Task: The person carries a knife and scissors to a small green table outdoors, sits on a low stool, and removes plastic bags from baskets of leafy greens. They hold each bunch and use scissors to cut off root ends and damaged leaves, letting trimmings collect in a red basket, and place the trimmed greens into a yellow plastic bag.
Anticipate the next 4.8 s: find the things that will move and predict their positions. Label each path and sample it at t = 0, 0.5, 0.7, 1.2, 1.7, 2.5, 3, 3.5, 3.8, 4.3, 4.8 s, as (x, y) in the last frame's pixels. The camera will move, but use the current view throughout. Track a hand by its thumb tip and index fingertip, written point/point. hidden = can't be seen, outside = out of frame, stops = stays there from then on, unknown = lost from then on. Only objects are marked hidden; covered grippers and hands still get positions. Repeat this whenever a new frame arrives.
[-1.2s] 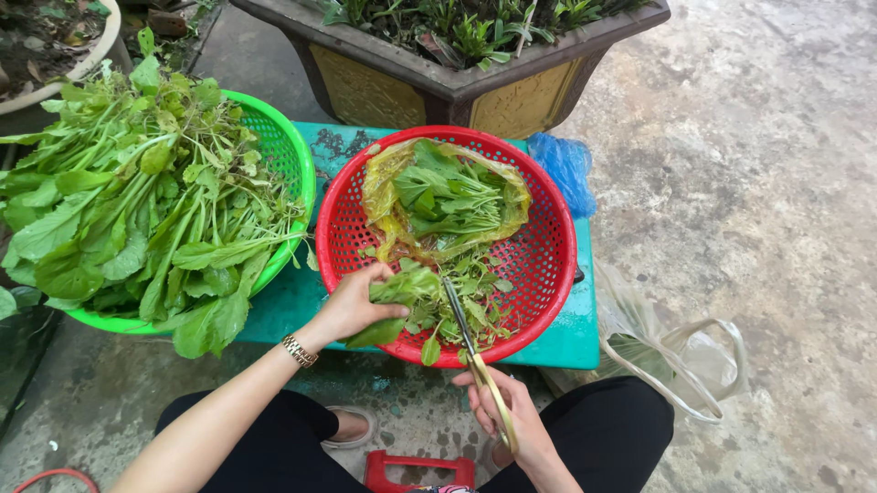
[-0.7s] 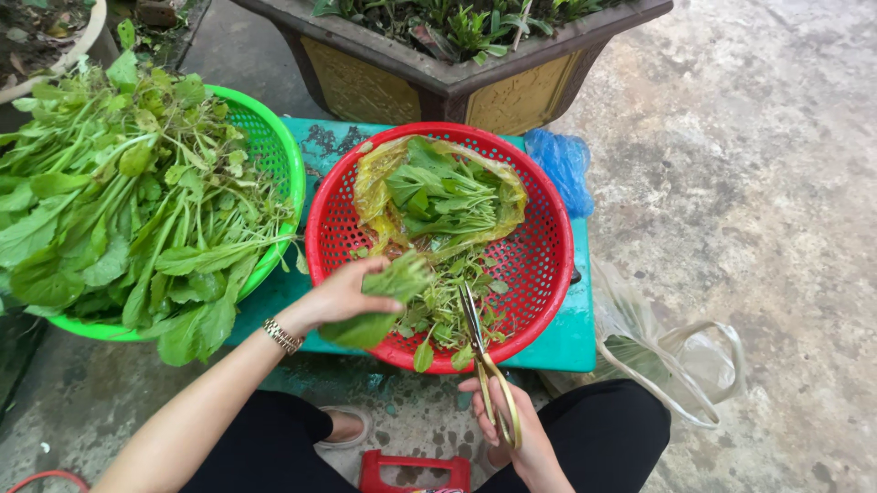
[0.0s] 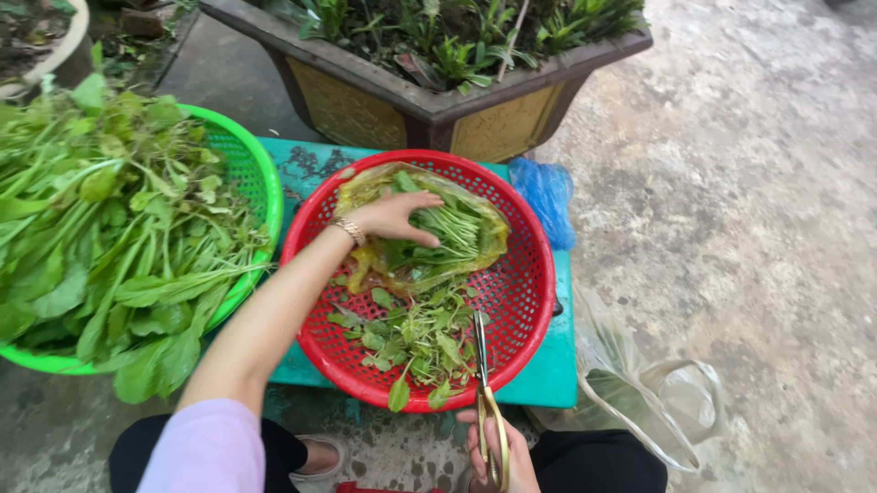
gold-handled scissors: (485, 392) (475, 339) (461, 324) (481, 334) (466, 351) (471, 357) (478, 358) (475, 359) (462, 373) (474, 392) (458, 386)
bunch of long-stemmed leafy greens: (171, 315) (171, 315) (171, 315) (188, 304) (201, 302) (202, 284) (211, 281) (193, 271) (227, 273) (395, 338) (392, 358)
left hand: (435, 247)/(443, 198) (117, 237)/(121, 221) (132, 249)/(120, 243) (243, 261)/(237, 261) (272, 271)/(241, 279) (241, 279)/(205, 252) (248, 295)/(220, 250) (216, 268)/(195, 235) (262, 256)/(259, 229) (417, 350)/(428, 321) (413, 378)/(418, 367)
right hand: (492, 420)/(465, 417) (490, 353)/(466, 359) (479, 338)/(450, 348) (495, 354)/(468, 361) (481, 374)/(455, 380) (482, 385)/(457, 387) (486, 391)/(461, 391) (486, 393)/(461, 393) (478, 413)/(447, 396) (463, 448)/(474, 377) (456, 407)/(445, 403)

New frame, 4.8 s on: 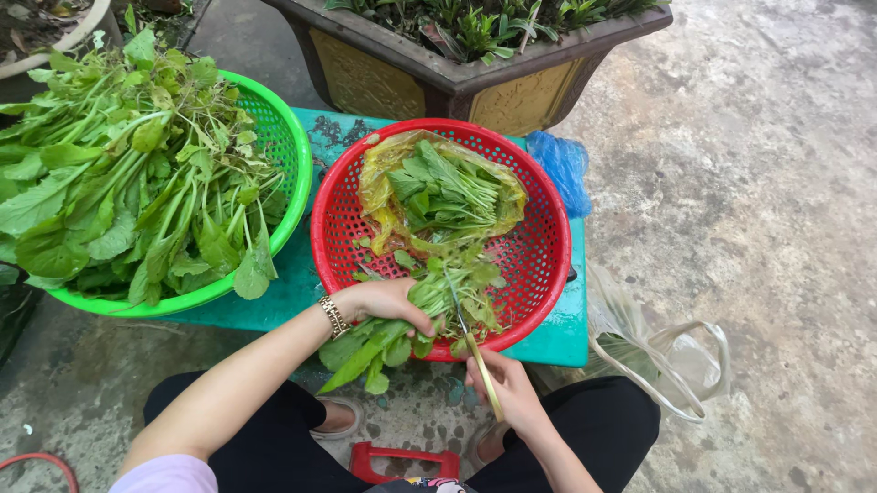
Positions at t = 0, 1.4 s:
gold-handled scissors: (471, 345) (491, 349)
bunch of long-stemmed leafy greens: (411, 312) (350, 264)
left hand: (429, 334)/(434, 325) (376, 265)/(382, 253)
right hand: (470, 363)/(459, 361) (505, 369)/(471, 370)

